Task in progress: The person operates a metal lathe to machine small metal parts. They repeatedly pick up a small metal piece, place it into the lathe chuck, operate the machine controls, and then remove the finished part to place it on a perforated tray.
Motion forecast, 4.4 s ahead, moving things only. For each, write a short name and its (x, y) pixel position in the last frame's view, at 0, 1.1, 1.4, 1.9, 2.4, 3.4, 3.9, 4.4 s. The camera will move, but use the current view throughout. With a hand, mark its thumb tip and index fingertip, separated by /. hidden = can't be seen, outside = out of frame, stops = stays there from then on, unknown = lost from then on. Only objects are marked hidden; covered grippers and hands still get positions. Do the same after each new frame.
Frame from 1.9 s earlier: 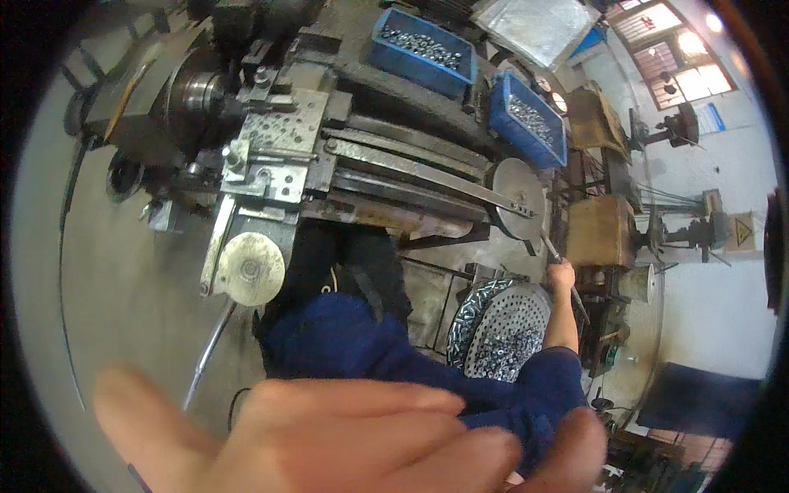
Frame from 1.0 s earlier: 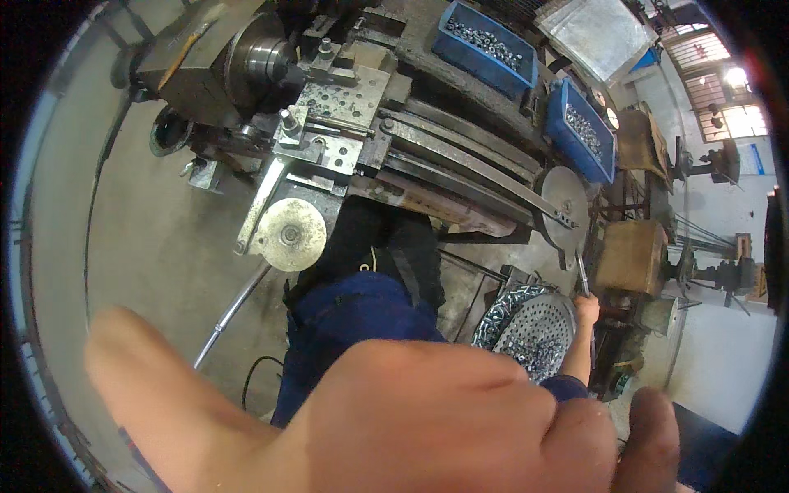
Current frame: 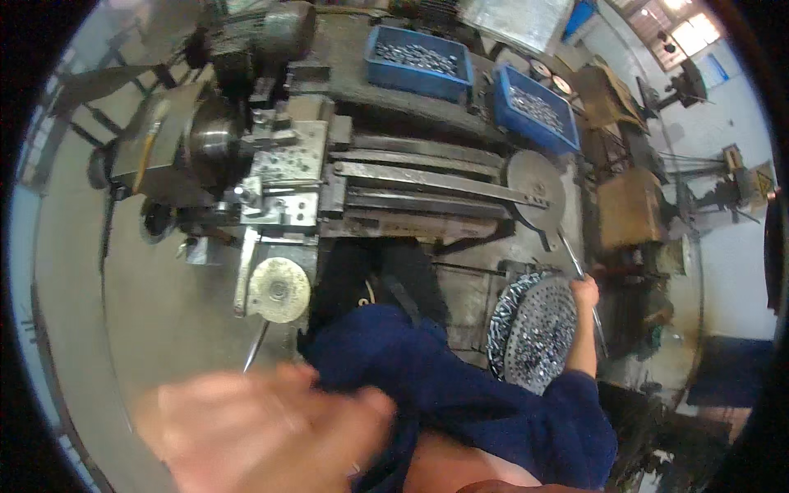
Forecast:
steel feed lever with large grey disc: (583, 279) (557, 273) (587, 255) (592, 234) (592, 254) (598, 262) stops
chrome lever with pale round hub: (255, 349) (244, 362) stops
long curved steel collet lever: (105, 253) (105, 253) (105, 253) (105, 253) (105, 253) (94, 257) (116, 257) (116, 240)
lathe carriage with tool posts: (287, 166) (295, 161) (290, 167) (310, 168) (336, 167) (302, 161) stops
left hand: (327, 428)/(349, 389) (273, 338)/(270, 332) (270, 339)/(271, 329) (217, 292)/(222, 290) (193, 242)/(185, 242) (104, 263)/(98, 257) (139, 306)/(136, 324) (137, 274)/(137, 272)
right hand: (574, 285)/(581, 277) (552, 283)/(568, 272) (576, 244)/(582, 236) (586, 231)/(593, 223) (569, 265)/(578, 252) (267, 142)/(259, 129) (255, 141)/(256, 131) (421, 81)/(417, 64)

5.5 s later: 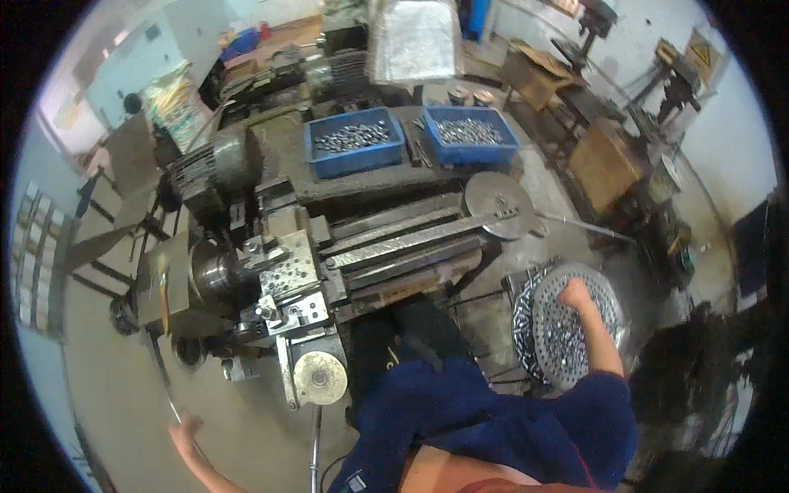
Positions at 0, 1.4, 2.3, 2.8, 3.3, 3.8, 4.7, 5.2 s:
steel feed lever with large grey disc: (582, 226) (582, 226) (582, 226) (582, 226) (582, 226) (582, 226) (563, 251) (556, 257)
long curved steel collet lever: (166, 388) (171, 440) (182, 422) (156, 426) stops
small metal part: (562, 299) (268, 316) (235, 274) stops
left hand: (185, 411)/(186, 412) (265, 308)/(260, 279) (211, 446)/(205, 452) (162, 450)/(161, 450) (222, 384)/(218, 388) (228, 379)/(223, 374) (336, 424)/(326, 420) (329, 419)/(327, 419)
right hand: (562, 289)/(567, 288) (310, 322)/(286, 318) (255, 272)/(246, 272) (249, 271)/(247, 264) (274, 268)/(255, 257) (504, 228)/(498, 214) (561, 255)/(566, 247) (555, 262)/(561, 252)

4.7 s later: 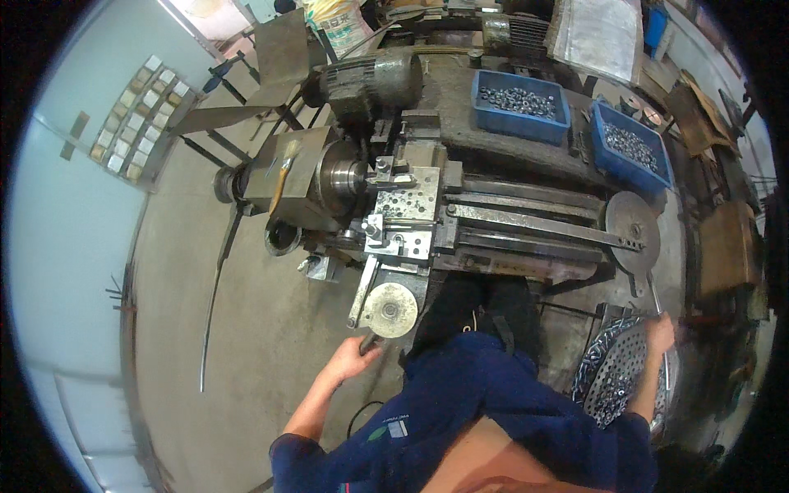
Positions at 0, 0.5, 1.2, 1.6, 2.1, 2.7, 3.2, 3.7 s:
steel feed lever with large grey disc: (660, 317) (651, 318) (682, 266) (687, 299) stops
long curved steel collet lever: (215, 286) (215, 286) (215, 286) (215, 286) (215, 286) (215, 286) (243, 275) (242, 264)
left hand: (381, 356)/(375, 348) (378, 349)/(376, 348) (370, 360)/(378, 355) (307, 272)/(297, 270) (326, 258)/(319, 264) (259, 269)/(252, 262) (259, 313)/(241, 316) (252, 284)/(251, 285)
right hand: (655, 320)/(663, 314) (648, 323)/(657, 317) (680, 263)/(690, 252) (677, 302)/(688, 288) (660, 284)/(666, 275) (387, 184)/(378, 172) (364, 188)/(365, 178) (505, 133)/(504, 117)

